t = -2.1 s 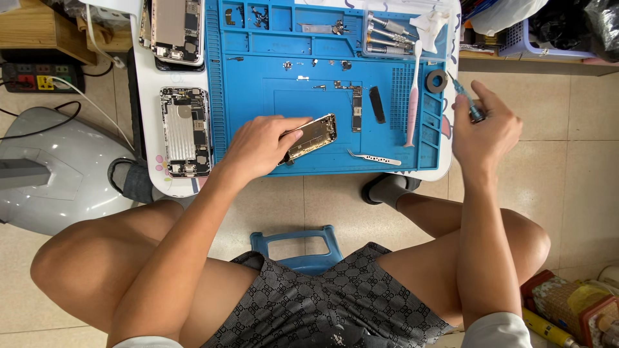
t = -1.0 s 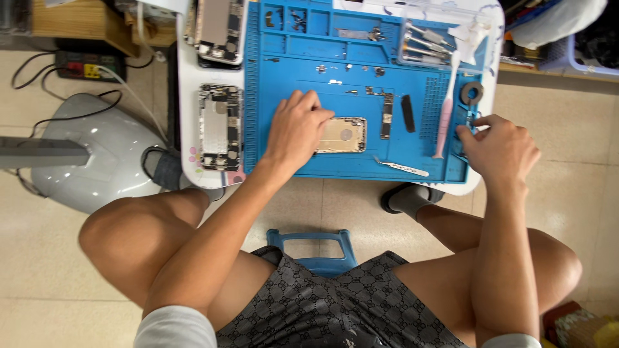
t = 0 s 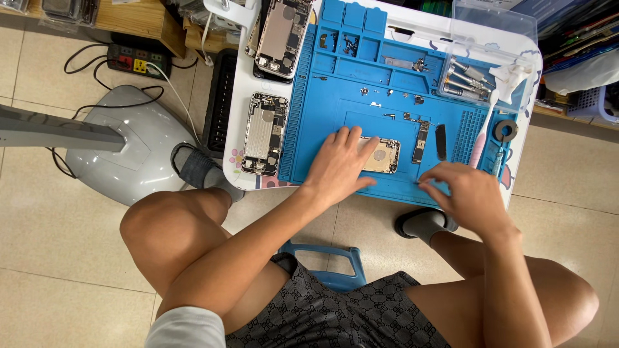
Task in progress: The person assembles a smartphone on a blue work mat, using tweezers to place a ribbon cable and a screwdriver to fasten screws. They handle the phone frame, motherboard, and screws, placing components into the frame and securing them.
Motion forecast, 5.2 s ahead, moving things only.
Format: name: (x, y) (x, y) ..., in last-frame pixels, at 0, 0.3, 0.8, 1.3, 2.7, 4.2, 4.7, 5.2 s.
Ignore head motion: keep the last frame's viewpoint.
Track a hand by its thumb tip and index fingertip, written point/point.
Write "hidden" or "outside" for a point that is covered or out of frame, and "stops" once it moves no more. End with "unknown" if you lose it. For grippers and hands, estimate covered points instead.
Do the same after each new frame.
curved metal tweezers: (426, 184) (443, 124) (331, 86) (323, 84) (433, 161) (432, 180) (440, 178) (441, 176)
tiny metal bracket: hidden hidden hidden hidden (424, 145) (422, 176) (428, 174) (427, 169)
left hand: (370, 181)/(378, 138) (367, 171)/(373, 143) (370, 168)/(361, 149) (357, 164)/(357, 148) (425, 149)/(433, 142) (422, 179)/(428, 178) (424, 178)/(431, 178) (427, 173)/(429, 176)
right hand: (422, 184)/(421, 183) (447, 125)/(435, 121) (319, 84)/(318, 78) (316, 84)/(310, 79) (434, 157)/(437, 149) (436, 178)/(439, 174) (445, 176)/(449, 172) (443, 174)/(447, 168)

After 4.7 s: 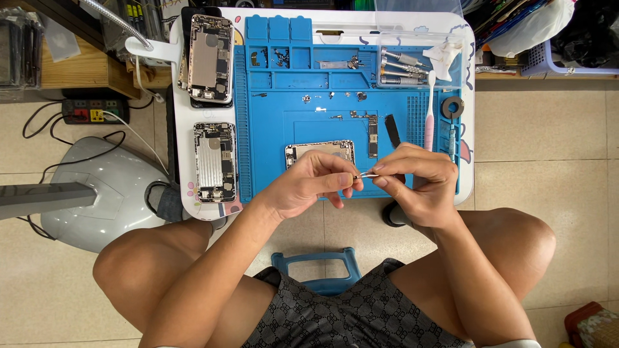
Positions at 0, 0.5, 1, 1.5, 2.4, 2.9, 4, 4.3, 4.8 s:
tiny metal bracket: (356, 177) (354, 172) (354, 172) (351, 169) (351, 173) (351, 164) (350, 161) (348, 158) (353, 159)
left hand: (353, 182)/(361, 180) (353, 177)/(358, 178) (352, 176)/(359, 180) (350, 171)/(358, 174) (349, 176)/(358, 182) (352, 174)/(360, 171) (342, 163)/(348, 165) (340, 161)/(347, 161) (316, 179)/(325, 149)
right hand: (372, 177)/(373, 173) (371, 173)/(372, 168) (370, 172)/(372, 170) (371, 170)/(373, 170) (368, 177)/(370, 175) (370, 167)/(372, 167) (373, 161)/(367, 164) (367, 164)/(364, 161) (370, 165)/(366, 159)

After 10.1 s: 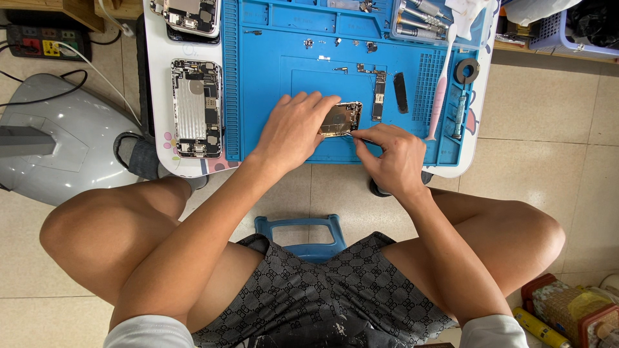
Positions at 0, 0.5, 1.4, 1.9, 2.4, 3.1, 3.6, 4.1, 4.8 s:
curved metal tweezers: (369, 141) (369, 141) (419, 108) (414, 90) (421, 81) (427, 92) (403, 130) (386, 138) (387, 130)
small black ribbon cable: (254, 32) (254, 32) (254, 32) (254, 32) (276, 43) (308, 60) (352, 115) (351, 132) (345, 122)
left hand: (316, 136)/(336, 99) (316, 136)/(337, 99) (315, 136)/(331, 104) (317, 123)/(321, 93) (238, 36)/(244, 39) (317, 65)/(320, 63) (347, 118)/(356, 132) (348, 134)/(347, 152) (342, 119)/(347, 138)
right hand: (360, 136)/(354, 138) (361, 136)/(354, 138) (409, 108)/(415, 90) (413, 87)/(406, 76) (419, 77)/(413, 66) (424, 83)/(420, 69) (400, 126)/(399, 121) (390, 129)/(385, 136) (389, 124)/(381, 132)

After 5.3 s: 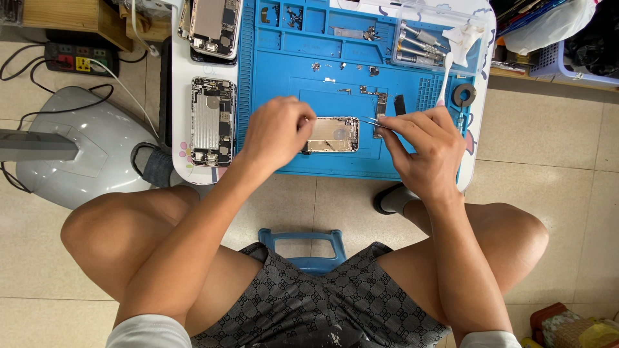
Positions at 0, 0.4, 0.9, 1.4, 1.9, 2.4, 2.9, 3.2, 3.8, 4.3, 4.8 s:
curved metal tweezers: (384, 126) (380, 133) (384, 130) (386, 125) (385, 127) (359, 142) (357, 147) (355, 148) (356, 147) (355, 149) (380, 139)
small black ribbon cable: hidden hidden hidden (355, 111) (356, 113) (338, 140) (338, 148) (338, 147) (340, 148) (340, 148) hidden
left hand: (309, 120)/(312, 125) (320, 137)/(319, 141) (335, 129)/(333, 131) (351, 119)/(356, 122) (351, 122)/(358, 116) (315, 154)/(322, 138) (320, 155)/(328, 149) (326, 149)/(332, 144) (326, 151)/(333, 150) stops
right hand: (386, 120)/(379, 118) (376, 128)/(371, 125) (377, 127)/(373, 121) (377, 125)/(377, 115) (375, 124)/(373, 117) (363, 140)/(358, 142) (359, 146)/(358, 151) (356, 147)/(356, 151) (357, 147)/(357, 152) (359, 149)/(360, 154) (376, 139)/(374, 135)

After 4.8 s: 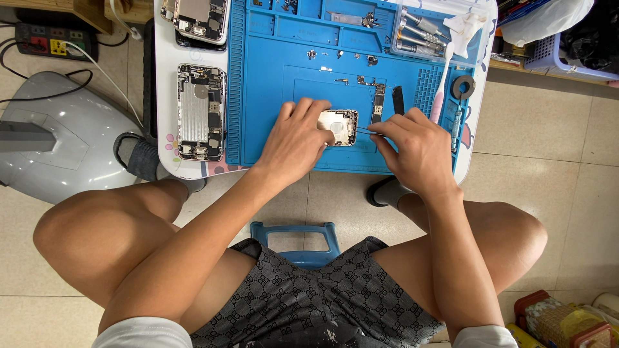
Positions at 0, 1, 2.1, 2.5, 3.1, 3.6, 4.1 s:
gold phone frame: (324, 127) (335, 144) (335, 129) stops
curved metal tweezers: (379, 133) (387, 162) hidden hidden hidden hidden hidden
left hand: (322, 141)/(327, 144) (327, 141)/(320, 156) (332, 128)/(323, 143) stops
right hand: (375, 134)/(373, 130) (384, 162)/(383, 159) (348, 140)/(353, 117) (348, 138)/(350, 117) (348, 137)/(348, 120) (348, 136)/(350, 125) (347, 136)/(350, 127)

